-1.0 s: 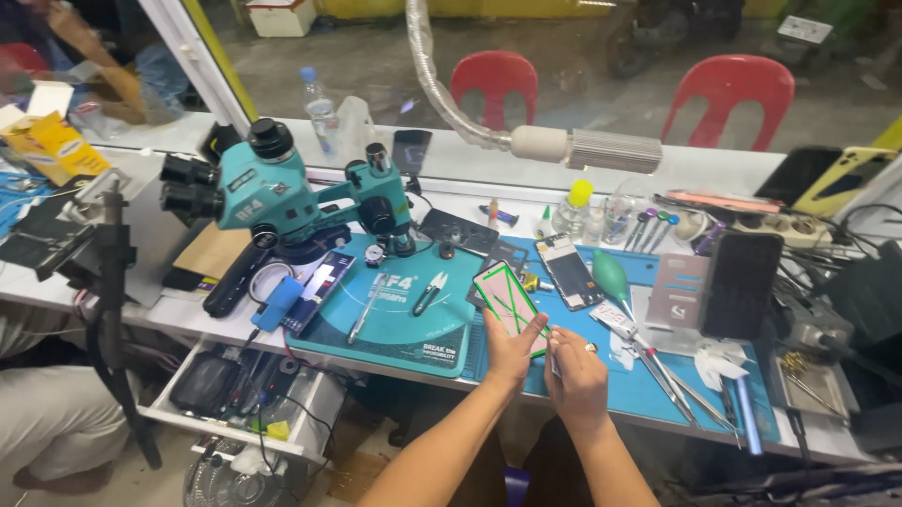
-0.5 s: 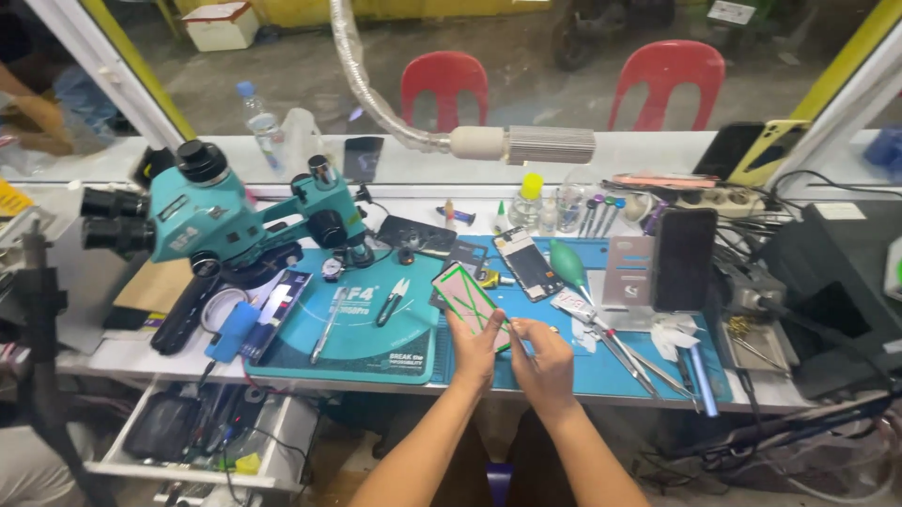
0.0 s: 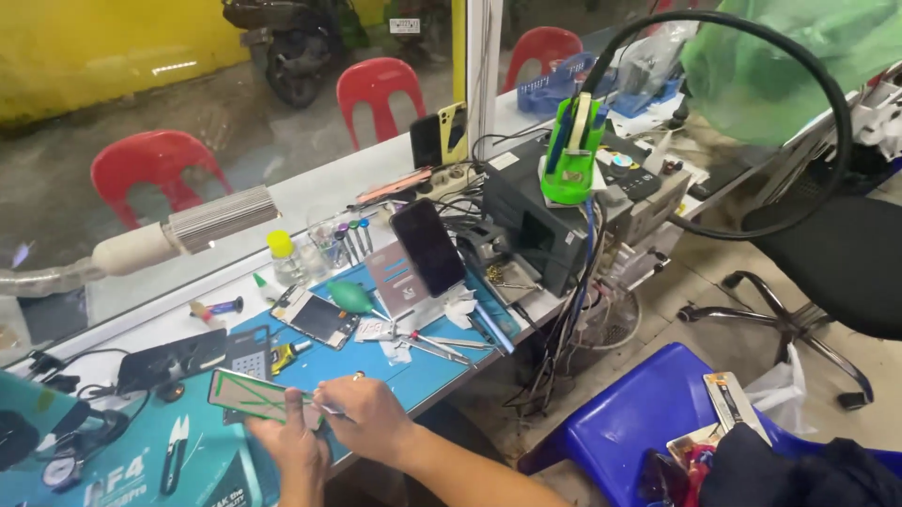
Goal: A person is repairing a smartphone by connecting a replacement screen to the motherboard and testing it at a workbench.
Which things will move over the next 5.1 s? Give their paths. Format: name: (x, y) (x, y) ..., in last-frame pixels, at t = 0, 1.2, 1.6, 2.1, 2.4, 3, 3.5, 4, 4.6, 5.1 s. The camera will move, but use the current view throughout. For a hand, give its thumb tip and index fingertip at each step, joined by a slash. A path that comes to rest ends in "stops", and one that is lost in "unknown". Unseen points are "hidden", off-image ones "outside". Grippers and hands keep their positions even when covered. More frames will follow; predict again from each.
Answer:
smartphone with green-lined test screen: (262, 399) (319, 401) (331, 397) (332, 395) (320, 390) (314, 407) (305, 406) stops
thin metal tweezers: (326, 408) (377, 360) (374, 347) (372, 352) (340, 425) (379, 363) (369, 376) (358, 384) (403, 369) (401, 376)
left hand: (289, 391)/(263, 398) (341, 398)/(324, 360) (358, 399)/(323, 387) (354, 399)/(323, 390) (334, 396)/(318, 395) (320, 381)/(265, 379) (310, 377)/(265, 388) (310, 382)/(260, 389) (298, 384)/(252, 392) (295, 387)/(253, 395)
right hand: (319, 397)/(327, 408) (335, 379)/(346, 370) (334, 374)/(350, 362) (330, 378)/(344, 369) (328, 395)/(330, 400) (336, 373)/(352, 368) (327, 388)/(342, 382) (322, 396)/(332, 393) (369, 390)/(376, 381) (369, 398)/(375, 389)

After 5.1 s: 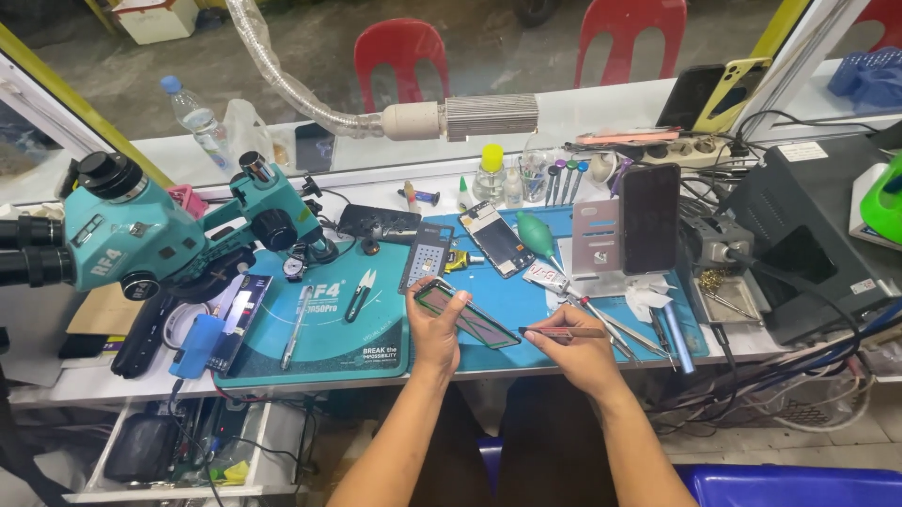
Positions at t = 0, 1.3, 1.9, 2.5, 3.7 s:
smartphone with green-lined test screen: (467, 314) (466, 313) (472, 321) (494, 324) (468, 306)
thin metal tweezers: (565, 332) (532, 349) (567, 346) hidden (538, 327)
left hand: (469, 293)/(434, 281) (471, 296)/(431, 281) (472, 302)/(436, 290) (525, 333)/(471, 275) (499, 323)/(449, 278)
right hand: (527, 336)/(535, 331) (521, 344)/(526, 351) (530, 333)/(530, 330) (506, 328)/(501, 311) (507, 340)/(501, 325)

